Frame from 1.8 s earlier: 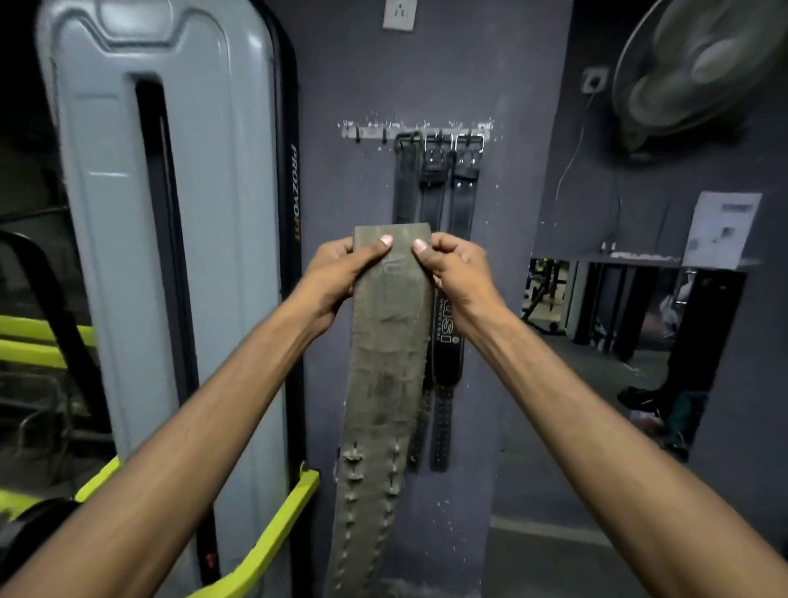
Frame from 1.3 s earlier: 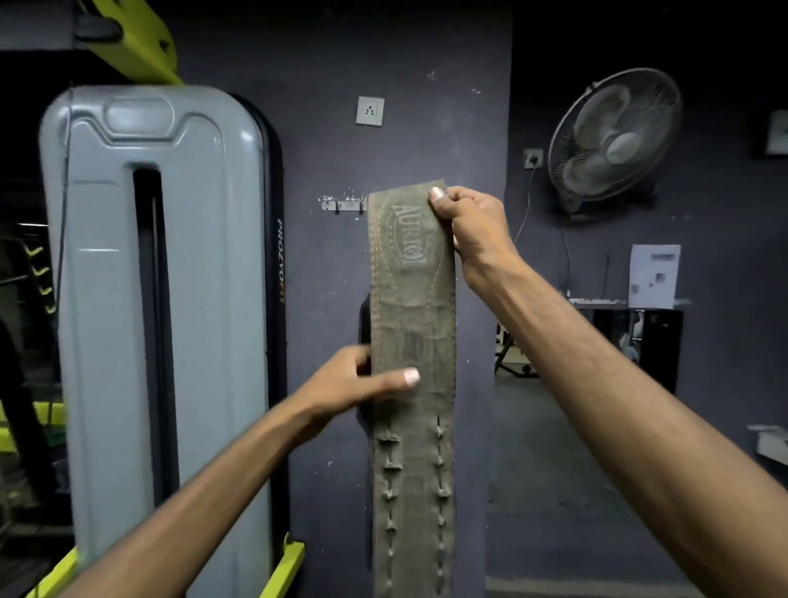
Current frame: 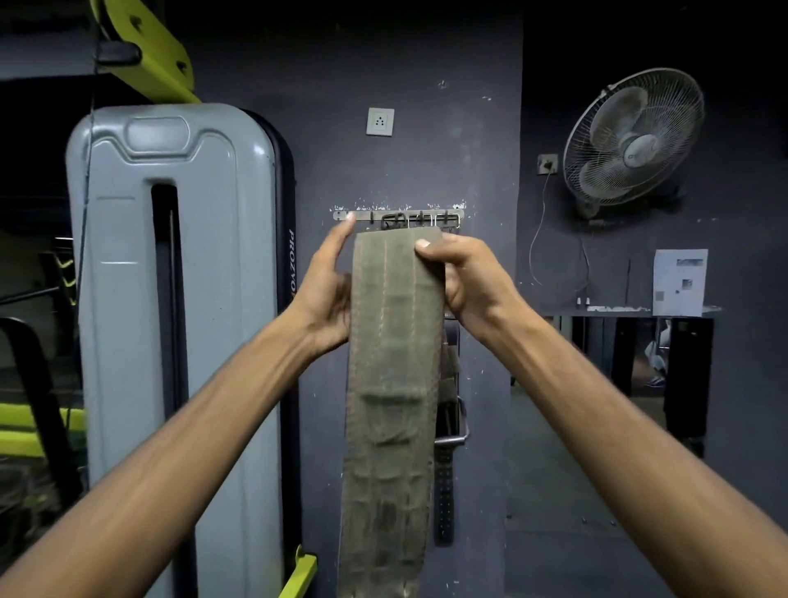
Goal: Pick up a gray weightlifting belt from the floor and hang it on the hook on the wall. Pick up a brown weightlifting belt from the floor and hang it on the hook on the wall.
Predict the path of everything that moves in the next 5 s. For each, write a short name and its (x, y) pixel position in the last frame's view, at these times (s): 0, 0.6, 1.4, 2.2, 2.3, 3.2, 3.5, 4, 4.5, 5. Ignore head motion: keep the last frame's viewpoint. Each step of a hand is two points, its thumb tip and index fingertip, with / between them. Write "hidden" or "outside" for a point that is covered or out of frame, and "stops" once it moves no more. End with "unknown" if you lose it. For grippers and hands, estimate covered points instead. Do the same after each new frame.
gray weightlifting belt: (393, 388) (427, 412) (390, 424) (398, 384) (395, 377) (370, 309) (378, 315) (368, 427) stops
left hand: (367, 220)/(416, 273) (422, 301)/(430, 280) (432, 311)/(438, 304) (363, 283)/(359, 281) (361, 278)/(359, 277) (361, 223)/(357, 222) (362, 233)/(356, 223) (356, 278)/(348, 259) (342, 403)/(339, 384) outside
right hand: (414, 251)/(396, 247) (448, 239)/(432, 261) (452, 283)/(435, 296) (385, 280)/(395, 271) (383, 276)/(393, 264) (378, 223)/(386, 215) (378, 231)/(387, 217) (372, 267)/(383, 250) (364, 391)/(368, 382) outside

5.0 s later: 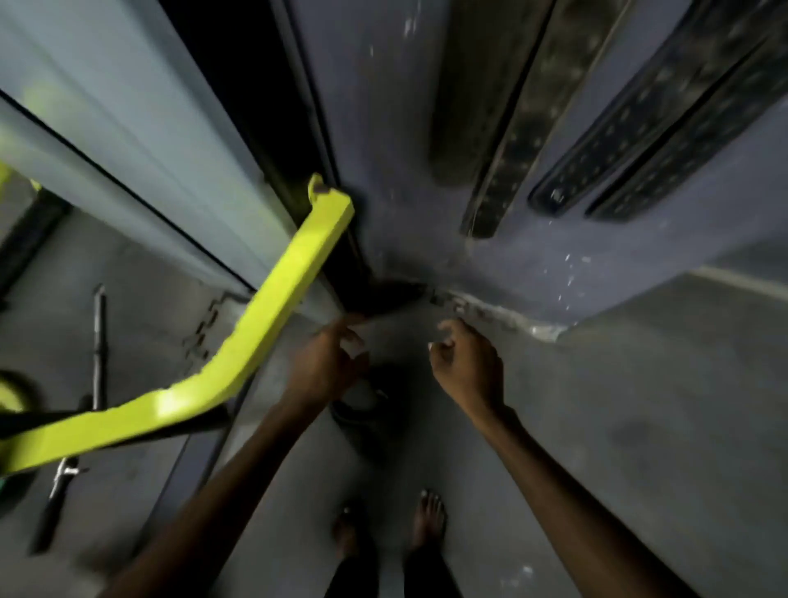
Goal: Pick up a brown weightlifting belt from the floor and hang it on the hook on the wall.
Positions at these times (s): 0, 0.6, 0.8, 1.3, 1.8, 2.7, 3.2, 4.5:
brown weightlifting belt: (369, 409) (369, 409) (356, 411) (357, 442) outside hidden hidden hidden
left hand: (369, 358)/(362, 319) (357, 446)/(354, 437) (357, 447)/(354, 442) (370, 417)/(369, 421) (412, 480)/(405, 463) unknown
right hand: (431, 346)/(437, 329) (376, 435)/(373, 416) (379, 422)/(376, 418) (389, 406)/(389, 404) (482, 501)/(464, 483) unknown

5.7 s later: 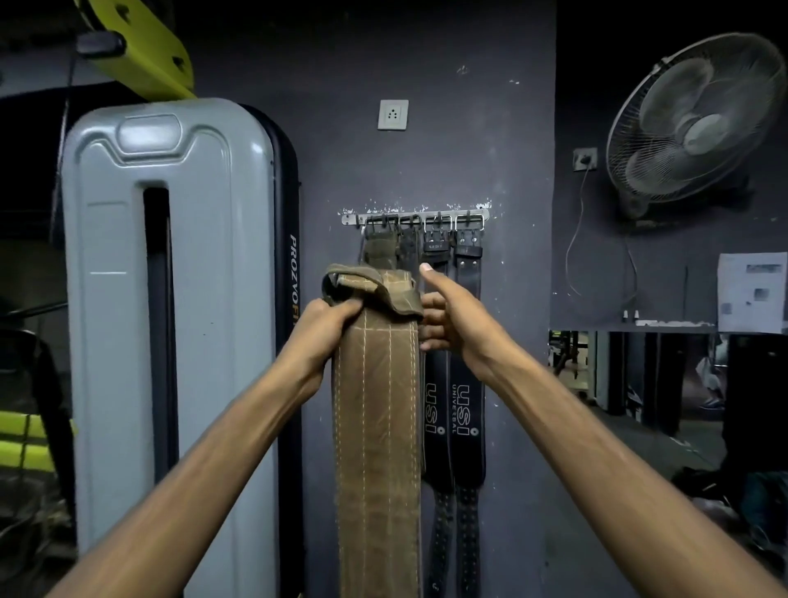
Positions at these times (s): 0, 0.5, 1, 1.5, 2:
brown weightlifting belt: (377, 425) (371, 407) (359, 357) (357, 315) (359, 309)
left hand: (363, 304)/(374, 308) (346, 308)/(361, 315) (341, 283)/(337, 287) (343, 247)/(338, 239) (347, 235)/(339, 223)
right hand: (418, 268)/(408, 308) (380, 301)/(378, 317) (359, 282)/(372, 273) (361, 246)/(372, 231) (359, 234)/(371, 221)

